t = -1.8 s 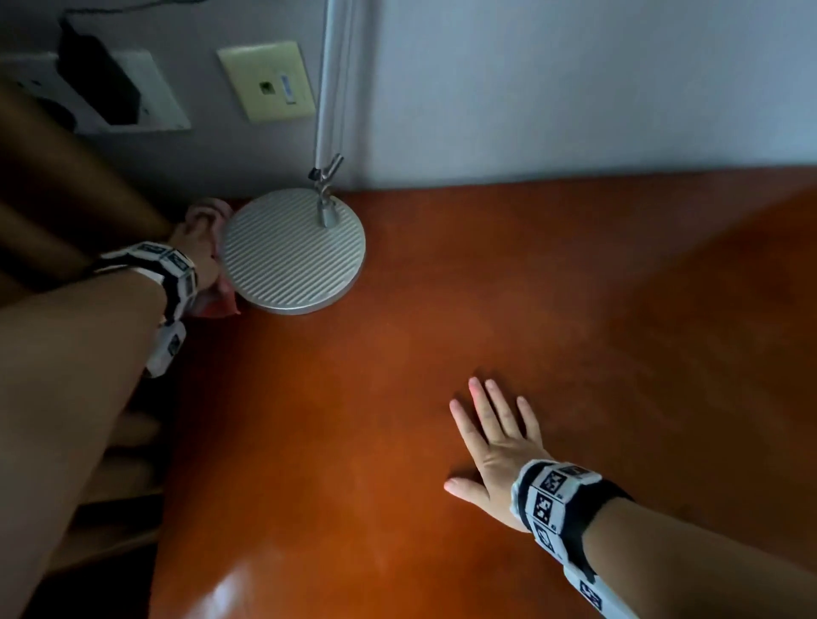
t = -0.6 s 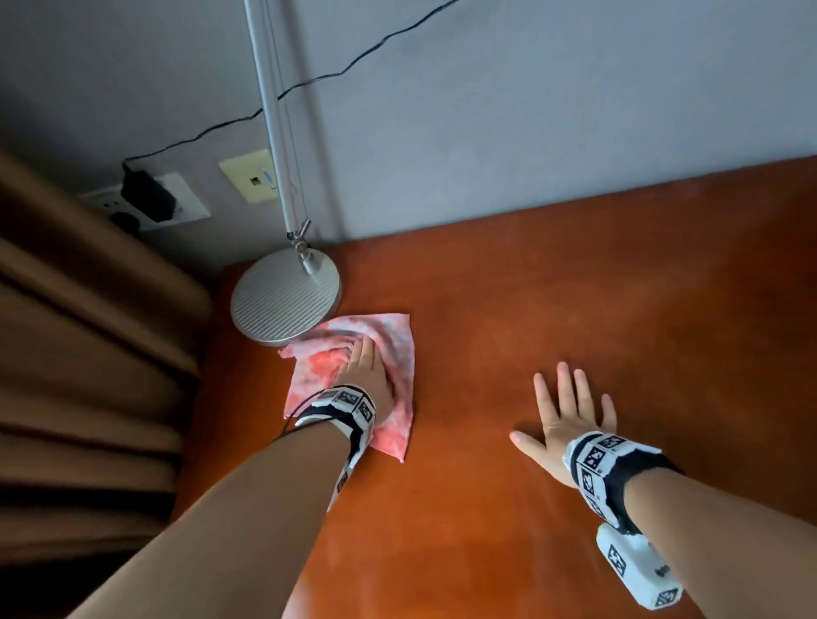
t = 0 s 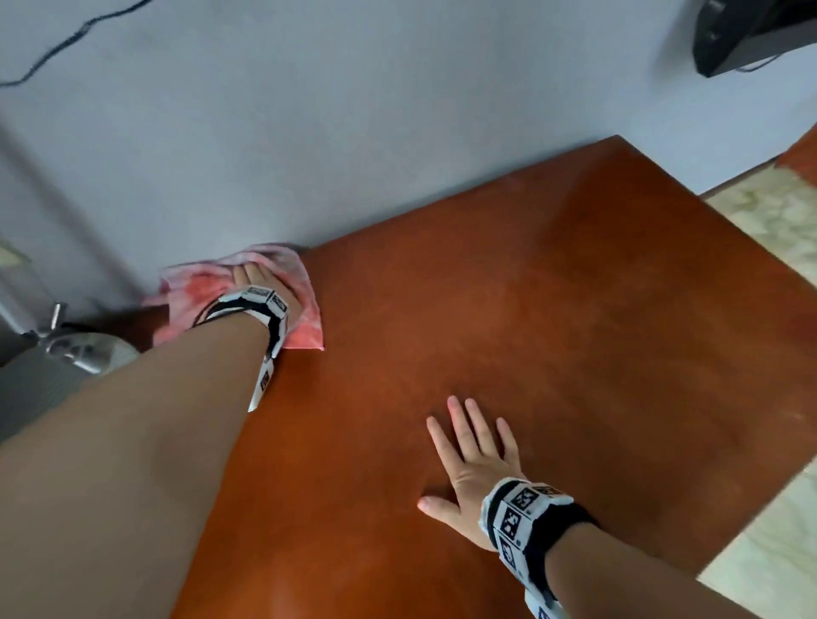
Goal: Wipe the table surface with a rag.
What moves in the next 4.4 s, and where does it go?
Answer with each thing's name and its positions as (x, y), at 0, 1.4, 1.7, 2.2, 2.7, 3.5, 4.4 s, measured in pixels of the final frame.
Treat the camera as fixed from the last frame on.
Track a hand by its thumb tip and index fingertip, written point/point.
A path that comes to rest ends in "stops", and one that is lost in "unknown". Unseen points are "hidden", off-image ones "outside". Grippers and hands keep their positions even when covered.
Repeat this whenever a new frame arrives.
pink and white rag: (240, 291) (480, 383) (488, 305) (580, 359) (712, 419) (603, 250) (784, 380)
left hand: (296, 298)/(256, 273) (525, 374)/(484, 340) (528, 293)/(493, 269) (620, 358)/(576, 332) (773, 406)/(698, 397) (646, 243)/(608, 221) outside/(770, 372)
right hand: (422, 505)/(433, 422) (804, 376)/(755, 334) outside/(793, 277) (816, 288)/(770, 266) outside/(794, 262) outside outside/(786, 330)

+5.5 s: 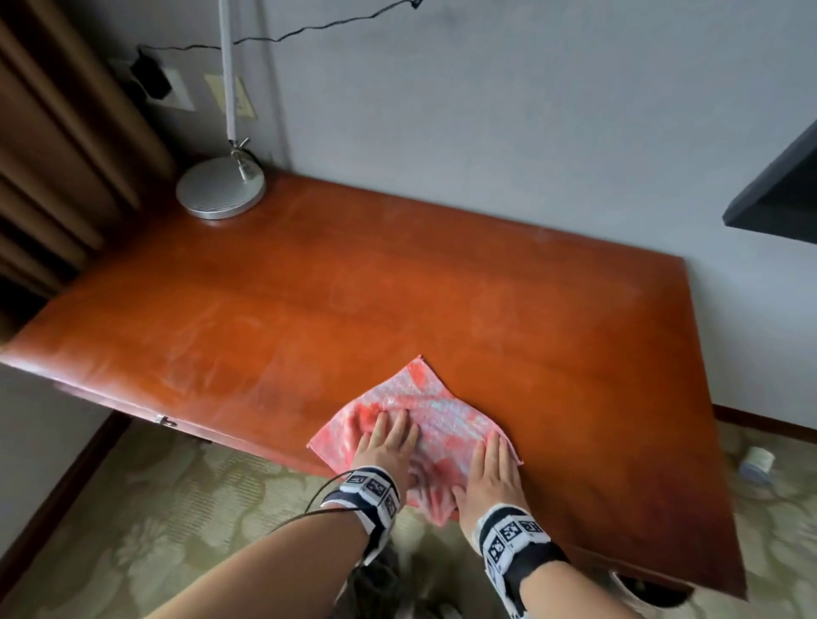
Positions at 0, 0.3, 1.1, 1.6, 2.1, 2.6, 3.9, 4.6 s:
pink and white rag: (419, 434) (373, 419) (393, 334) (549, 368) (656, 476) (427, 397) (393, 215) (609, 261)
left hand: (411, 473)/(414, 418) (370, 446)/(366, 394) (376, 351)/(398, 310) (531, 387)/(553, 342) (637, 500)/(669, 458) (404, 413)/(432, 371) (387, 226)/(378, 190) (615, 274)/(609, 245)
right hand: (445, 536)/(482, 480) (379, 515)/(431, 461) (407, 360)/(453, 348) (563, 397)/(624, 393) (642, 519)/(735, 562) (378, 460)/(454, 434) (411, 218)/(428, 202) (629, 260)/(663, 255)

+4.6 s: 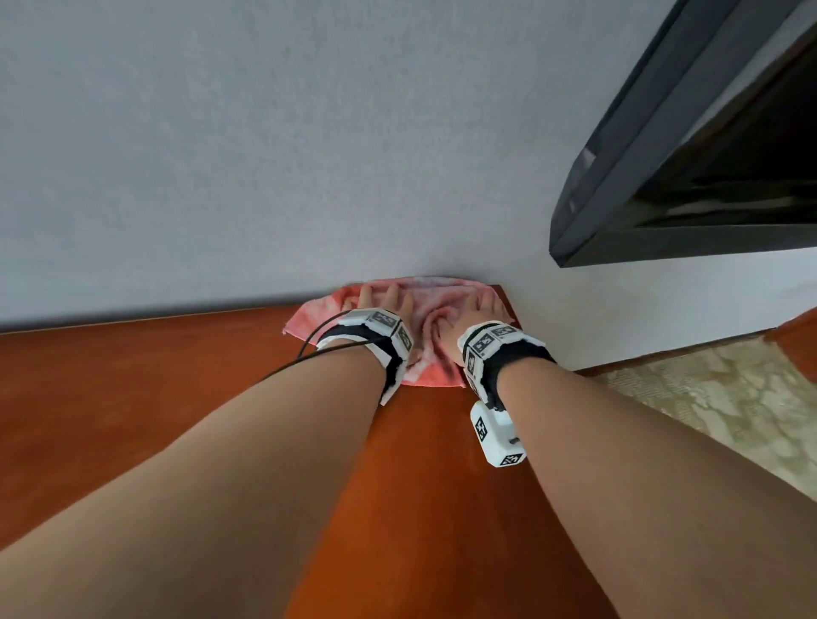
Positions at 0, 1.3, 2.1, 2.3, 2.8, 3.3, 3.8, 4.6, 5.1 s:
left hand: (429, 346)/(407, 294) outside unknown
right hand: (440, 316)/(476, 291) outside outside outside unknown

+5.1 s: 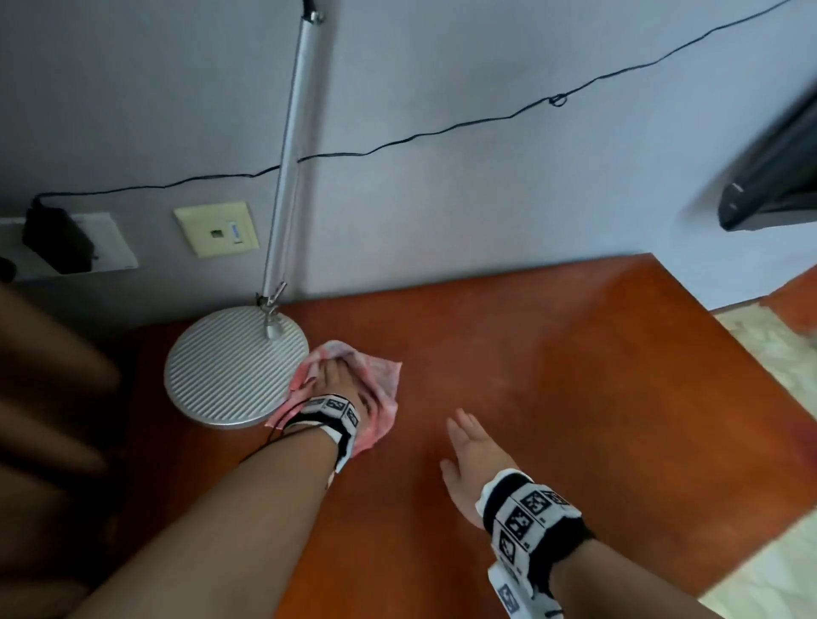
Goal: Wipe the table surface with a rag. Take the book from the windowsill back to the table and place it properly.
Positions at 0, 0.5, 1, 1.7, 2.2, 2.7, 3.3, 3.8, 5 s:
pink and white rag: hidden (387, 423) (625, 467) (737, 374) (727, 379) stops
right hand: (444, 451)/(449, 407) (542, 497)/(530, 440) (704, 477)/(669, 426) (788, 396)/(782, 384) (682, 448)/(646, 423) outside unknown

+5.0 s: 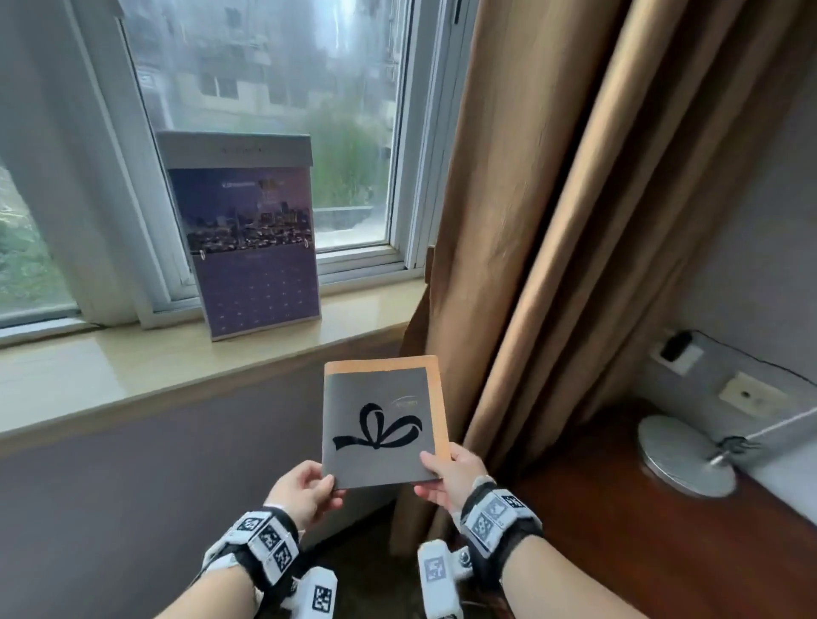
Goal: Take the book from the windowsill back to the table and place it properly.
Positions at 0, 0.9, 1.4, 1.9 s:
gray and orange book with a black bow: (382, 422) outside outside outside
left hand: (330, 477)/(332, 479) outside outside outside
right hand: (421, 457)/(425, 448) outside outside outside

